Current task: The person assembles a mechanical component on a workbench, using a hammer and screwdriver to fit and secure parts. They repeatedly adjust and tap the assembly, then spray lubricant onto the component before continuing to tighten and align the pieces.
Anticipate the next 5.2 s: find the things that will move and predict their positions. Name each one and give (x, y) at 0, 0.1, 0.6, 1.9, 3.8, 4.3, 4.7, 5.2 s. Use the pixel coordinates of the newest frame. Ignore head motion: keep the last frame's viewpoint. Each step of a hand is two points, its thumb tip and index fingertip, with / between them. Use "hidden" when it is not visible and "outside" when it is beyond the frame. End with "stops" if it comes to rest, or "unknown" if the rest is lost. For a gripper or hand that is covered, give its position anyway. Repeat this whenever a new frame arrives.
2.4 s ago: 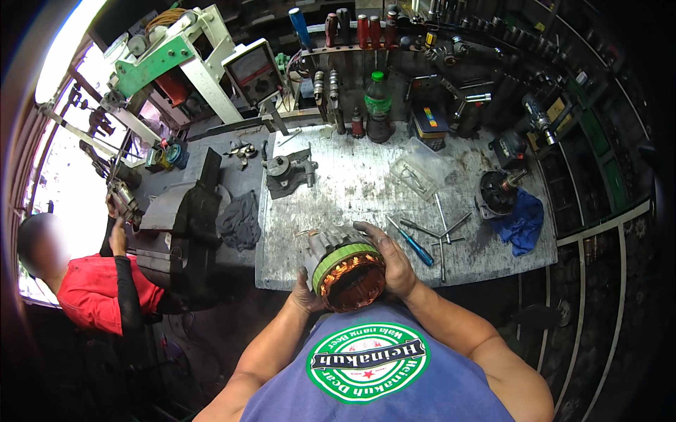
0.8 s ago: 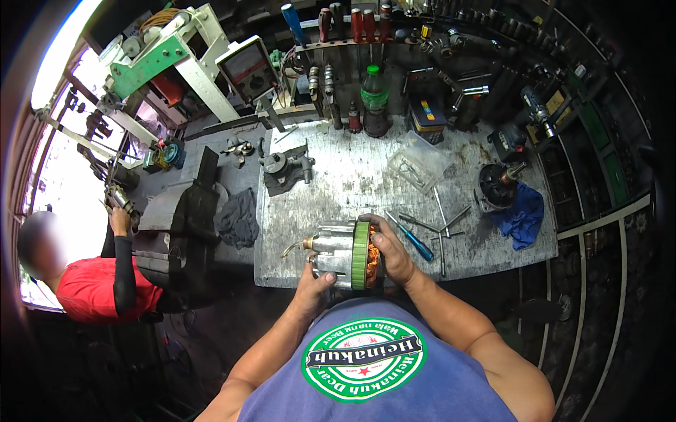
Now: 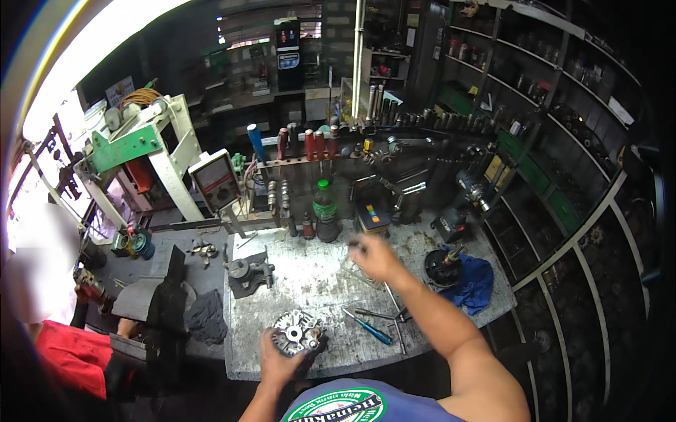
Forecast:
left hand: (306, 354)/(277, 329) (300, 353)/(272, 330) (261, 377)/(234, 364) (256, 379)/(233, 365) (265, 360)/(272, 356) stops
right hand: (344, 273)/(344, 260) (357, 231)/(358, 219) (369, 144)/(371, 132) (392, 143)/(391, 137) (367, 139)/(370, 132) (374, 136)/(376, 127) (374, 142)/(370, 133) (370, 141)/(374, 134)

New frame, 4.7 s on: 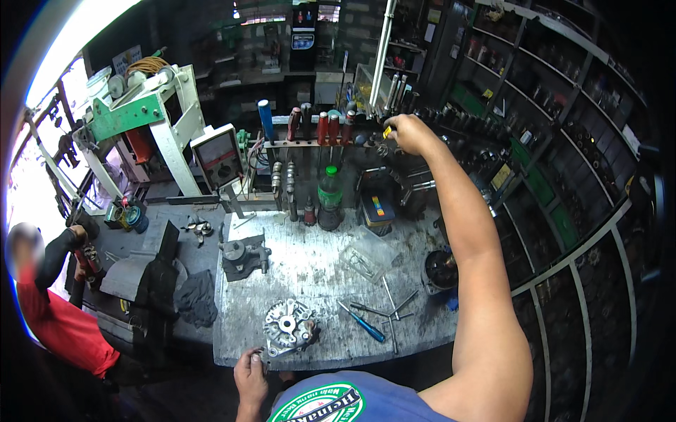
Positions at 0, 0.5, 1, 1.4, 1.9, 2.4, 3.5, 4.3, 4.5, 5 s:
left hand: (256, 354)/(261, 349) (254, 353)/(260, 350) (259, 350)/(264, 346) (260, 352)/(266, 348) (264, 360)/(271, 357) (376, 185)/(372, 181) (388, 154)/(392, 154) (395, 240)/(393, 234) (356, 305)/(346, 293) (274, 354)/(267, 342)
right hand: (388, 136)/(385, 126) (384, 135)/(388, 128) (387, 136)/(392, 119) (389, 131)/(394, 123) (396, 137)/(400, 127) (404, 140)/(405, 128) (382, 135)/(381, 125) (385, 143)/(387, 126) (372, 299)/(359, 264) (328, 332)/(321, 318)

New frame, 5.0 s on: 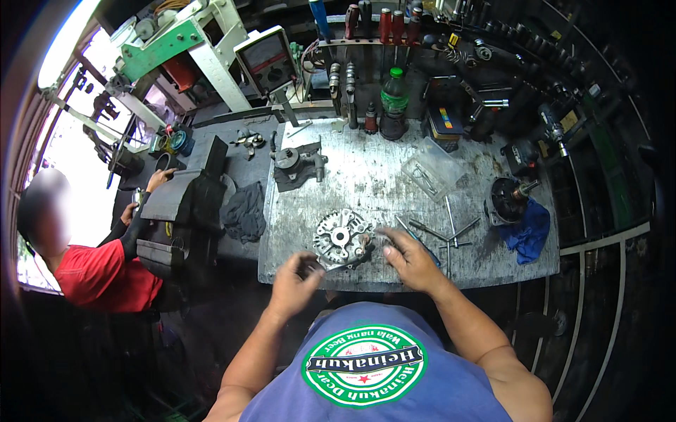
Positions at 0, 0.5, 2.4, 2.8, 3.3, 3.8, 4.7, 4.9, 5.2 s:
alternator housing with green stator and copper windings: (342, 238) (339, 240) (352, 270) (354, 250) (357, 265) stops
left hand: (321, 271)/(315, 258) (321, 233)/(320, 224) (335, 240)/(354, 257) (340, 257)/(348, 240) (336, 273)/(344, 254) (322, 268)/(344, 253) (324, 252)/(349, 247) stops
right hand: (384, 250)/(377, 233) (362, 238)/(360, 221) (378, 274)/(382, 276) (388, 261)/(383, 271) (389, 271)/(391, 271) (386, 270)/(386, 274) (387, 273)/(389, 267) stops

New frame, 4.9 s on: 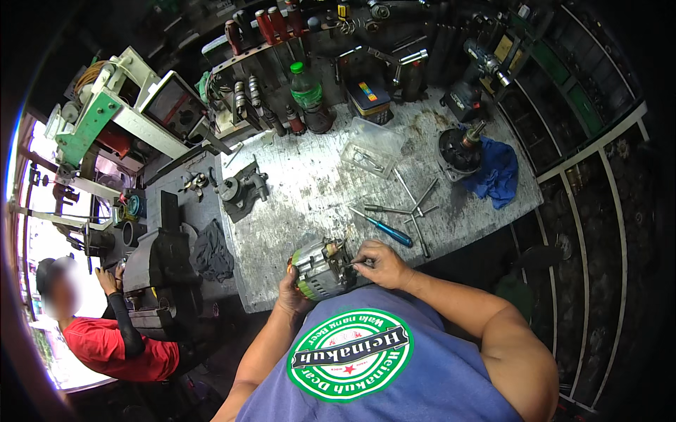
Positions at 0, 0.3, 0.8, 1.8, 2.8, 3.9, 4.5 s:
thin metal pin tool: (357, 264) (353, 264) (366, 254) (346, 266) hidden hidden hidden
right hand: (356, 267)/(357, 262) (356, 267)/(355, 262) (359, 259)/(361, 255) (348, 266)/(345, 266) (345, 261)/(344, 264) (348, 274)/(343, 268) (340, 257)/(341, 261)

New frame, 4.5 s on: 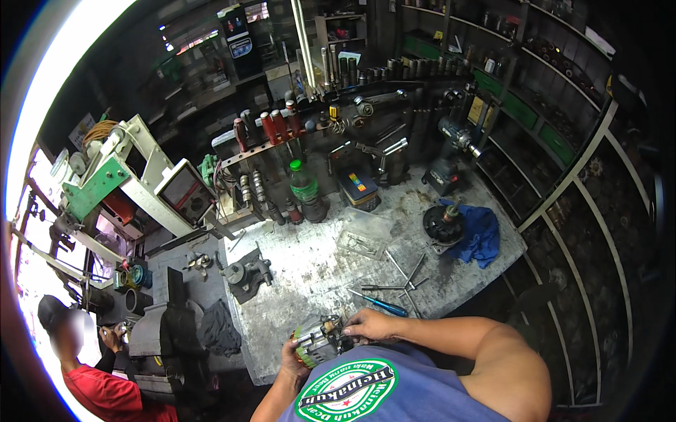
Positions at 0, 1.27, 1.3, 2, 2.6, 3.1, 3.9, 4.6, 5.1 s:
left hand: (295, 339)/(315, 328) (274, 355)/(301, 348) (274, 354)/(300, 347) (282, 342)/(269, 322) (299, 351)/(302, 350) (323, 323)/(336, 326) (321, 323)/(335, 327) (325, 325)/(338, 327) (326, 327)/(338, 327)
right hand: (342, 332)/(343, 335) (336, 92)/(337, 83) (336, 92)/(337, 84) (288, 326)/(283, 322) (353, 335)/(346, 300) (346, 330)/(344, 326) stops

